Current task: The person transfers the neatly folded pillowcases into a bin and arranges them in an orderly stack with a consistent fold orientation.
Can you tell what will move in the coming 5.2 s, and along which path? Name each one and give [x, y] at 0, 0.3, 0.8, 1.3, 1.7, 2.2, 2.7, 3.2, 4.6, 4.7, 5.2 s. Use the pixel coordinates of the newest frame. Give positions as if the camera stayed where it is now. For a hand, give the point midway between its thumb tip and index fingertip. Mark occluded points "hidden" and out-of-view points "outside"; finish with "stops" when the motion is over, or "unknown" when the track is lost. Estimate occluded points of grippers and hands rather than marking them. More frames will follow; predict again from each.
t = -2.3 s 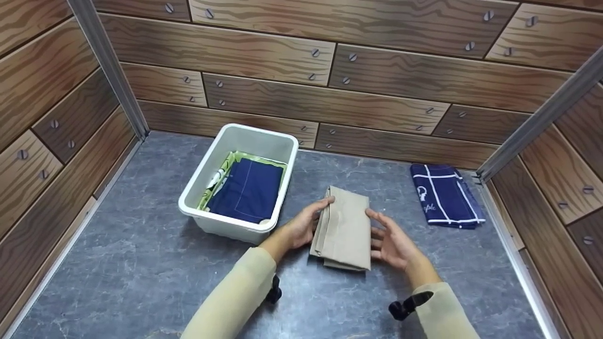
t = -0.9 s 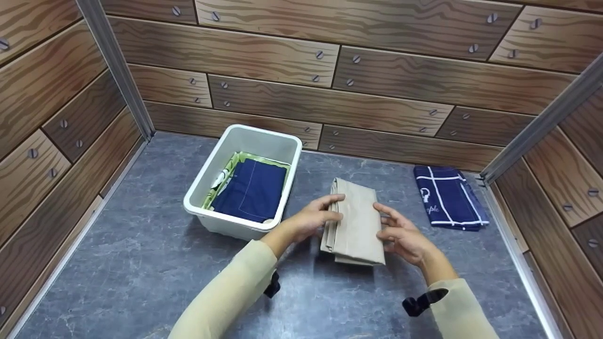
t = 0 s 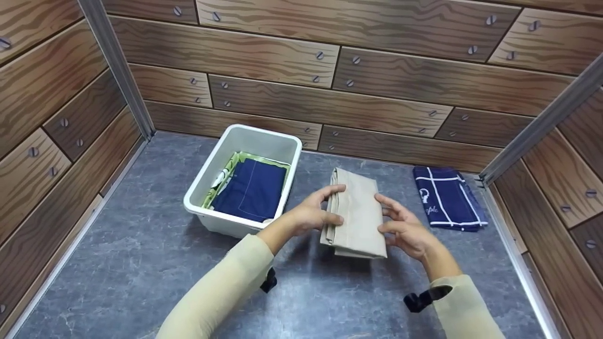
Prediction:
folded beige pillowcase: [355, 213] [353, 209] [348, 204] [343, 200] [338, 197] [329, 194] [321, 193] [313, 189] [284, 182] [282, 182] [276, 178]
left hand: [351, 209] [349, 206] [344, 202] [339, 198] [334, 194] [325, 192] [317, 191] [308, 187] [280, 180] [278, 180] [271, 178]
right hand: [382, 216] [381, 212] [378, 209] [374, 205] [369, 201] [360, 198] [355, 196] [345, 192] [320, 186] [318, 186] [311, 183]

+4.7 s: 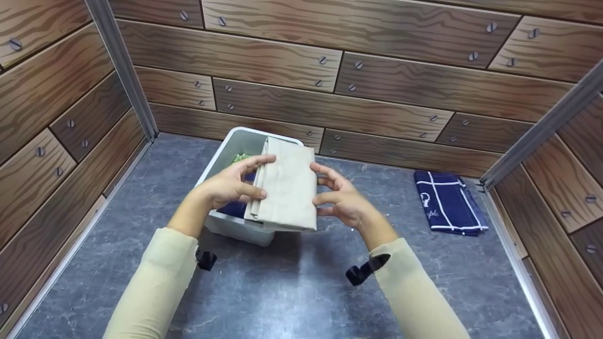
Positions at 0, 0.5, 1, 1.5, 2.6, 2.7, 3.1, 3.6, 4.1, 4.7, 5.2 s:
folded beige pillowcase: [285, 184] [278, 180] [268, 179] [261, 175] [256, 172] [256, 172] [254, 170] [241, 185] stops
left hand: [281, 182] [273, 180] [264, 177] [260, 173] [255, 170] [254, 168] [253, 166] [248, 167] [262, 166] [344, 208] [391, 235]
right hand: [320, 188] [313, 186] [303, 183] [298, 180] [293, 177] [293, 176] [292, 175] [299, 176] [326, 185] [374, 207] [422, 223]

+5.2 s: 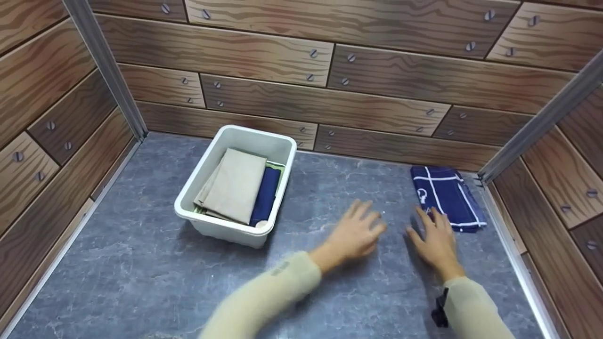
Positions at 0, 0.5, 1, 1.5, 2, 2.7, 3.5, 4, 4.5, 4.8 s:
navy pillowcase with white grid lines: [447, 198] [447, 198] [432, 200] [417, 207] [414, 207] [394, 218] [382, 223] [373, 224] [363, 229] [359, 230]
left hand: [387, 234] [407, 248] [407, 247] [405, 248] [405, 248] [387, 260] [378, 259] [371, 262] [370, 244] [365, 248]
right hand: [418, 220] [434, 222] [420, 227] [408, 233] [412, 233] [395, 247] [384, 252] [377, 251] [372, 242] [367, 245]

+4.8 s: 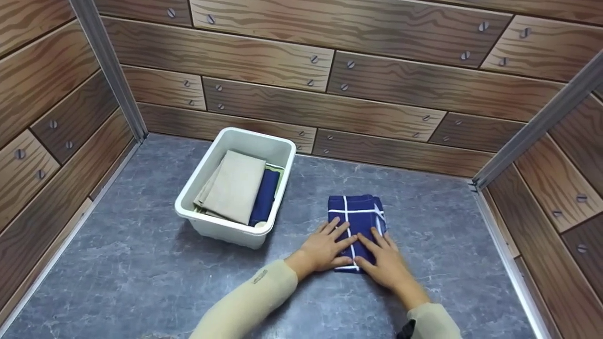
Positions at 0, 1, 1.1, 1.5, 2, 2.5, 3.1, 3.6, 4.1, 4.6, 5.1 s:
left hand: [362, 250] [347, 251] [346, 251] [340, 247] [323, 231] [325, 234] [327, 232] [327, 225] [332, 222] [332, 218] [330, 214]
right hand: [364, 247] [351, 249] [351, 249] [358, 245] [386, 242] [389, 244] [385, 243] [384, 240] [386, 238] [383, 238] [381, 231]

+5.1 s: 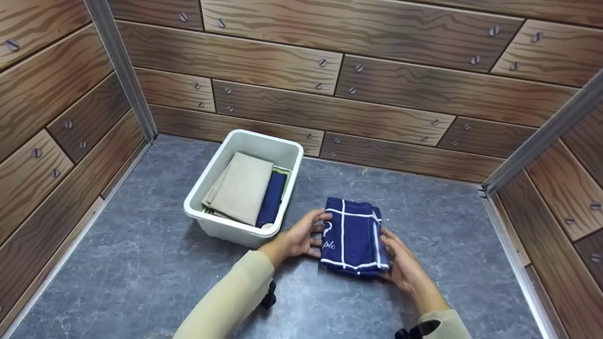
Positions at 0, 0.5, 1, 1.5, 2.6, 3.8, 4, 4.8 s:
left hand: [336, 217] [337, 215] [339, 213] [335, 212] [338, 222] [339, 234] stops
right hand: [388, 235] [385, 228] [384, 225] [385, 227] [378, 237] [376, 242] stops

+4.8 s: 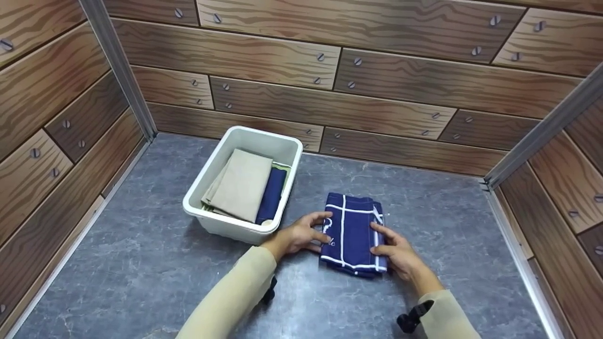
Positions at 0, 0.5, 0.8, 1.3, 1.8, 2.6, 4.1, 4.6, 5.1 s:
navy pillowcase with white grid lines: [353, 233] [358, 233] [362, 229] [361, 217] [361, 208] [353, 196] [320, 183] [310, 182] [302, 178]
left hand: [339, 231] [343, 232] [346, 228] [346, 219] [348, 207] [337, 194] [302, 183] [292, 182] [285, 179]
right hand: [378, 239] [385, 239] [388, 235] [389, 225] [390, 218] [382, 205] [352, 191] [343, 188] [335, 186]

